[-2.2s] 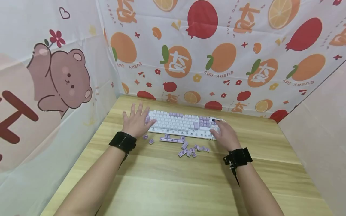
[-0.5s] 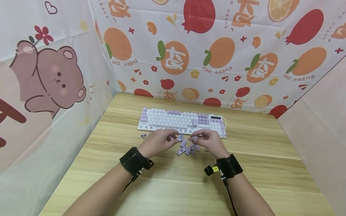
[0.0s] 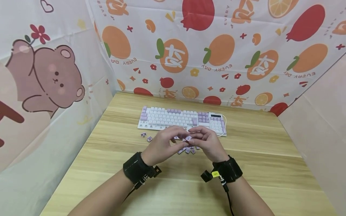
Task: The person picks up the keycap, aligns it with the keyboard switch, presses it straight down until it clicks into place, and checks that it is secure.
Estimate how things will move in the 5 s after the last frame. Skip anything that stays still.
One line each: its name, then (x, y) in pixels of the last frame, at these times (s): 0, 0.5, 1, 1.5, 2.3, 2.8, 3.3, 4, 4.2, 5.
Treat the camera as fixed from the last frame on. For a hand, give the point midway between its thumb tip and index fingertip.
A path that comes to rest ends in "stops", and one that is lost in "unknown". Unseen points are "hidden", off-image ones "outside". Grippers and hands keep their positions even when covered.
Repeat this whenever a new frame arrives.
small purple keycap: (189, 138) (188, 140) (187, 148) (191, 148) (210, 127) (205, 127) stops
left hand: (180, 141) (181, 143) (181, 150) (184, 148) (175, 141) (172, 141) (173, 141) (173, 139) (165, 128) (139, 122)
right hand: (180, 137) (179, 139) (179, 148) (181, 149) (198, 129) stops

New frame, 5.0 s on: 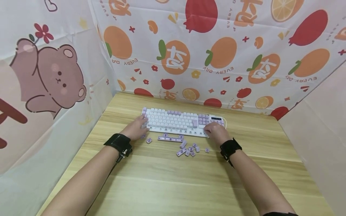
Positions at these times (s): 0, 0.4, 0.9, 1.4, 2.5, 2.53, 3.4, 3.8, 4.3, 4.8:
left hand: (139, 123) (138, 123) (138, 123) (138, 123) (139, 123) (139, 123) (138, 123) (138, 123) (146, 126) (162, 135)
right hand: (196, 131) (196, 132) (196, 131) (196, 131) (196, 131) (196, 131) (196, 131) (195, 133) (192, 146) (193, 151)

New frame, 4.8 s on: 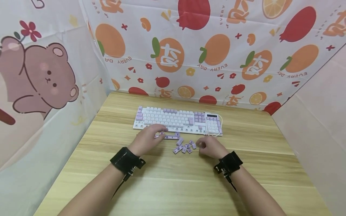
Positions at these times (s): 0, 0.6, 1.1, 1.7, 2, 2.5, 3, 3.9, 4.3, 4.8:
small purple keycap: (201, 145) (190, 142) (187, 144) (185, 146) (182, 145) (183, 144) (203, 129) stops
left hand: (158, 133) (177, 142) (178, 144) (176, 143) (175, 144) (172, 140) (159, 131) (151, 130) (149, 132) (148, 131)
right hand: (189, 148) (182, 136) (180, 140) (174, 147) (171, 149) (175, 144) (193, 129) (190, 132) stops

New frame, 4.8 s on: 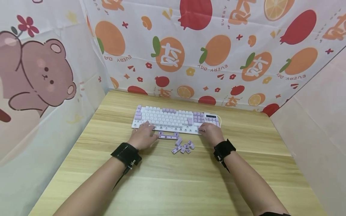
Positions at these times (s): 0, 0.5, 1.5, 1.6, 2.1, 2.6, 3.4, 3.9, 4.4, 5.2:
wider purple keycap: (192, 146) (192, 146) (192, 146) (192, 146) (192, 146) (192, 146) (192, 144) (186, 137) (181, 133) (188, 127)
left hand: (147, 131) (147, 132) (148, 132) (149, 132) (149, 132) (149, 133) (164, 137) (173, 137) (171, 135) (166, 135)
right hand: (189, 131) (190, 132) (190, 132) (191, 132) (190, 135) (188, 136) (178, 139) (174, 135) (169, 133) (179, 127)

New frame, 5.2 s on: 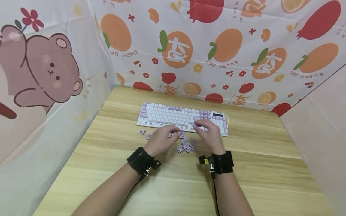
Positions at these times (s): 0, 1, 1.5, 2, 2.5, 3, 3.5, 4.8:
small purple keycap: (194, 142) (194, 142) (194, 142) (194, 142) (194, 142) (194, 141) (194, 139) (185, 133)
left hand: (171, 133) (160, 131) (160, 132) (161, 131) (162, 132) (165, 135) (169, 136) (174, 133)
right hand: (185, 126) (181, 129) (182, 131) (195, 126) (191, 134) (184, 142) (184, 139) (174, 135)

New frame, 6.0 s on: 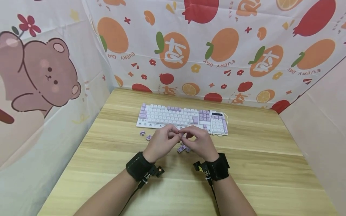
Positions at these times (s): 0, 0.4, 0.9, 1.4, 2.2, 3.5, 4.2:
small purple keycap: (181, 135) (202, 124) (206, 125) (203, 127) (202, 128) (202, 129) hidden
left hand: (172, 135) (170, 130) (170, 131) (170, 132) (171, 132) (172, 135) (166, 129)
right hand: (171, 136) (191, 124) (196, 127) (192, 130) (193, 130) (191, 132) (182, 140)

